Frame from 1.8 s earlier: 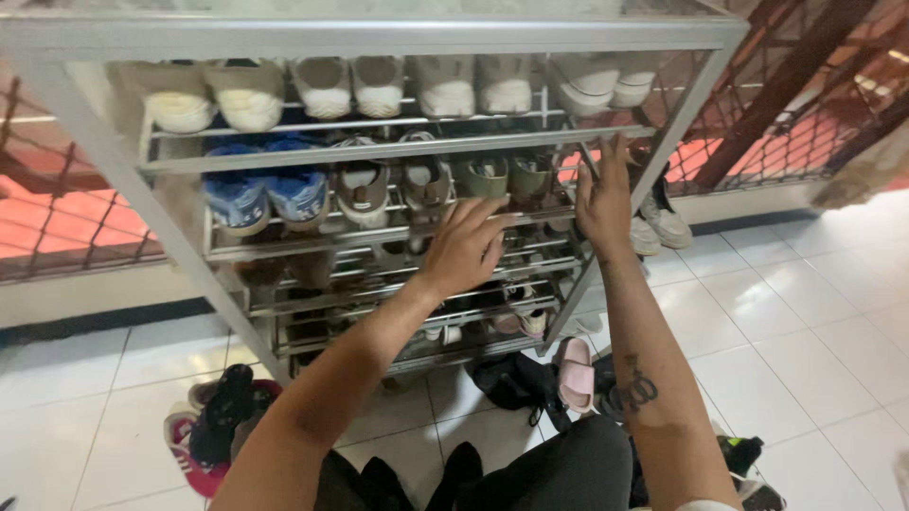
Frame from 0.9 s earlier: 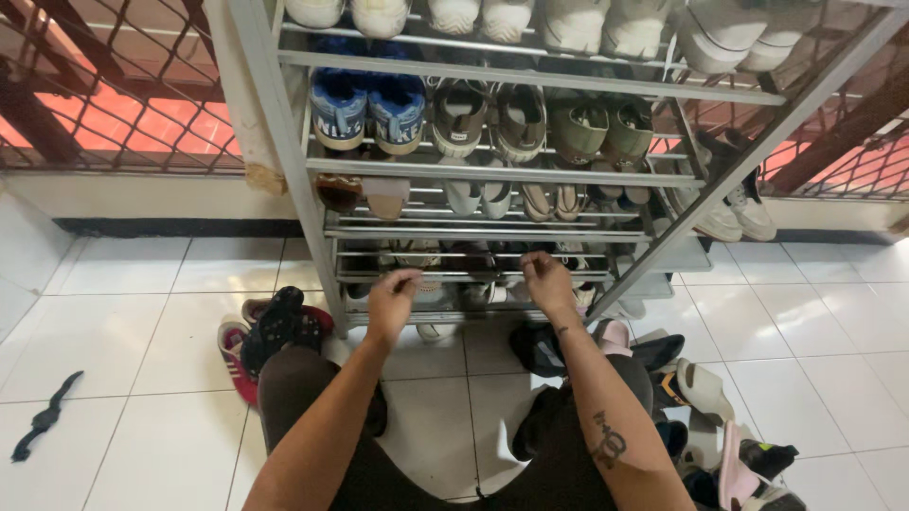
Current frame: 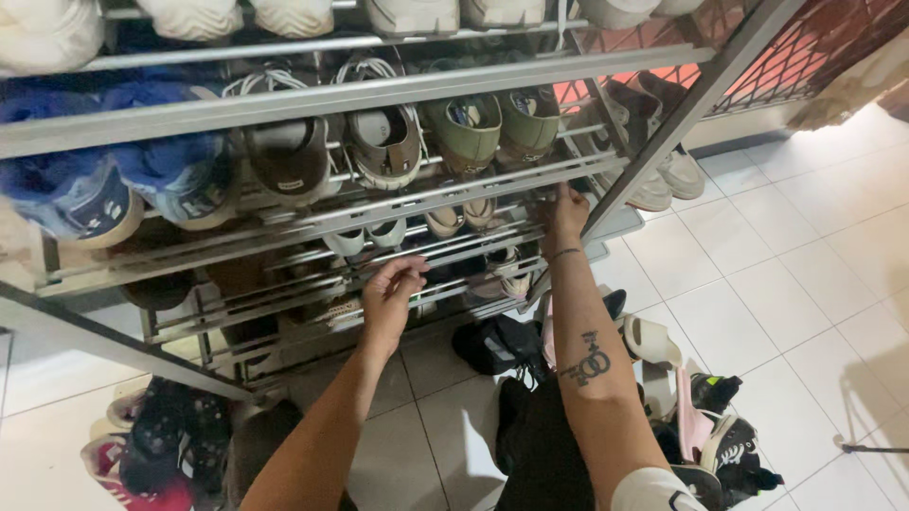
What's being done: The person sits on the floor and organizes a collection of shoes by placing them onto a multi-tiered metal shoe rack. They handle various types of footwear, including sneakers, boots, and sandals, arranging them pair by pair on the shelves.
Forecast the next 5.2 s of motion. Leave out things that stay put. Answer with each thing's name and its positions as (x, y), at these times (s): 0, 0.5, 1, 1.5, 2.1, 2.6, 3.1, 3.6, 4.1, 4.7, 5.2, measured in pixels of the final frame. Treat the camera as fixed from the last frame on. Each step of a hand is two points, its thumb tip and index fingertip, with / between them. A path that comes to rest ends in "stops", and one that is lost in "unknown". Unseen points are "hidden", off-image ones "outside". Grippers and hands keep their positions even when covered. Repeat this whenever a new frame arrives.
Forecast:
brown strap sandal: (571, 190) (565, 181) (571, 211) (516, 348) (337, 369) (237, 347) (204, 313) (221, 302) (211, 318) stops
brown strap sandal: (537, 196) (537, 196) (537, 196) (537, 196) (537, 196) (537, 196) (537, 196) (537, 196) (537, 196) (537, 196) (511, 188)
left hand: (414, 271)/(422, 261) (430, 273)/(438, 263) (413, 276)/(420, 266) (433, 333)/(436, 317) (332, 391)/(328, 373) (254, 366)/(246, 349) (212, 369)/(205, 362) (207, 375)/(198, 364) (247, 353)/(242, 341) (381, 303)/(383, 291) (413, 287)/(415, 277)
right hand: (562, 181)/(562, 189) (551, 176)/(569, 169) (596, 210)/(586, 207) (569, 275)/(557, 265) (380, 317)/(383, 309) (280, 355)/(280, 354) (237, 305)/(237, 305) (228, 289)/(234, 296) (277, 317)/(273, 313) (472, 235)/(468, 242) (516, 169)/(523, 177)

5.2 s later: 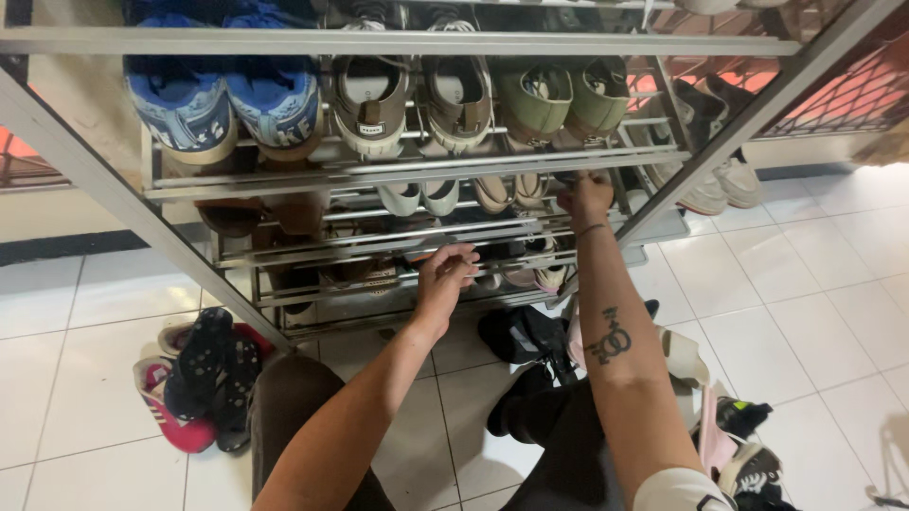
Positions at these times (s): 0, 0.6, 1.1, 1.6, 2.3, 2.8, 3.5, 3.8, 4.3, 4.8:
brown strap sandal: (574, 179) (602, 184) (523, 261) (422, 333) (338, 281) (317, 255) (342, 265) hidden hidden hidden
left hand: (471, 258)/(473, 249) (457, 262)/(459, 252) (447, 288)/(453, 280) (383, 367)/(373, 351) (331, 305)/(336, 303) (316, 268)/(318, 257) (350, 284)/(348, 275) (420, 301)/(421, 291) (470, 310)/(473, 301) (406, 355)/(410, 348)
right hand: (580, 162)/(584, 171) (620, 186)/(613, 186) (591, 238)/(577, 235) (466, 271)/(458, 269) (348, 309)/(351, 296) (332, 251)/(331, 249) (372, 267)/(367, 263) (436, 311)/(430, 302) (585, 332)/(584, 333) (481, 340)/(475, 340)

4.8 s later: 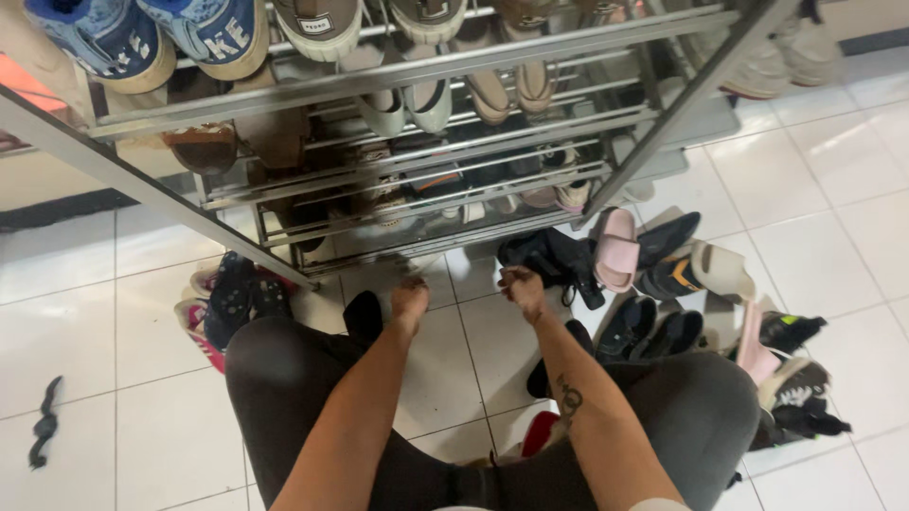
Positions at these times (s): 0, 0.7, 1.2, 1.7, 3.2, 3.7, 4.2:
cream slide sandal: (412, 265) (407, 266) (417, 269) (421, 270) (526, 286) (586, 242) (731, 116)
left hand: (425, 287)/(430, 280) (415, 261)/(422, 253) (427, 258)/(428, 251) (432, 264)/(437, 257) (492, 293)/(490, 289) (512, 235)/(507, 200) (627, 115)/(616, 32)
right hand: (501, 268)/(495, 269) (480, 282)/(476, 276) (503, 294)/(500, 290) (511, 300)/(508, 295) (578, 274)/(586, 271) (680, 249)/(677, 235) outside/(897, 80)

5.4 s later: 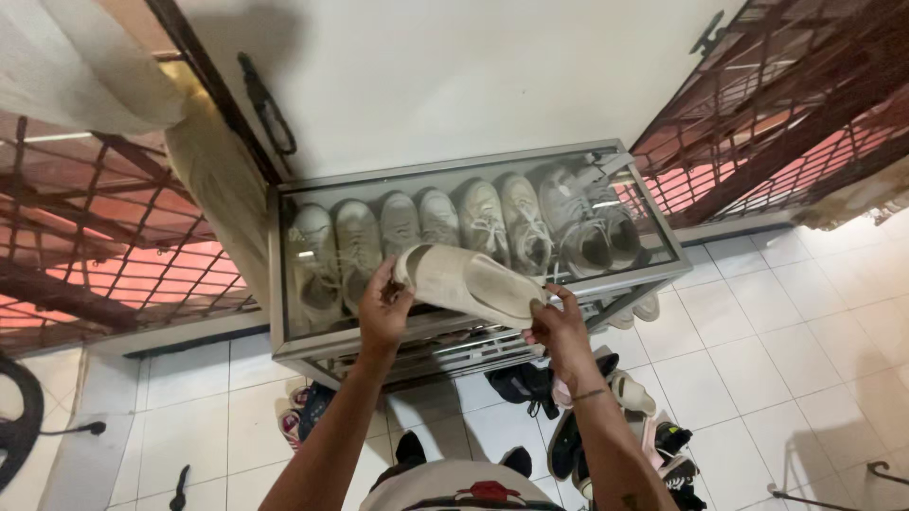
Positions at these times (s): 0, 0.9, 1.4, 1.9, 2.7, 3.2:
cream slide sandal: (472, 284) (491, 267) (637, 223) (652, 203) (714, 218) (714, 218)
left hand: (411, 289)/(395, 262) (481, 304)/(458, 253) (603, 283)/(595, 229) (607, 266)/(597, 221) (620, 310)/(624, 267) (616, 386)/(629, 376)
right hand: (537, 306)/(548, 289) (492, 327)/(515, 288) (598, 285)/(630, 257) (601, 264)/(628, 239) (658, 330)/(688, 316) (649, 476)/(672, 479)

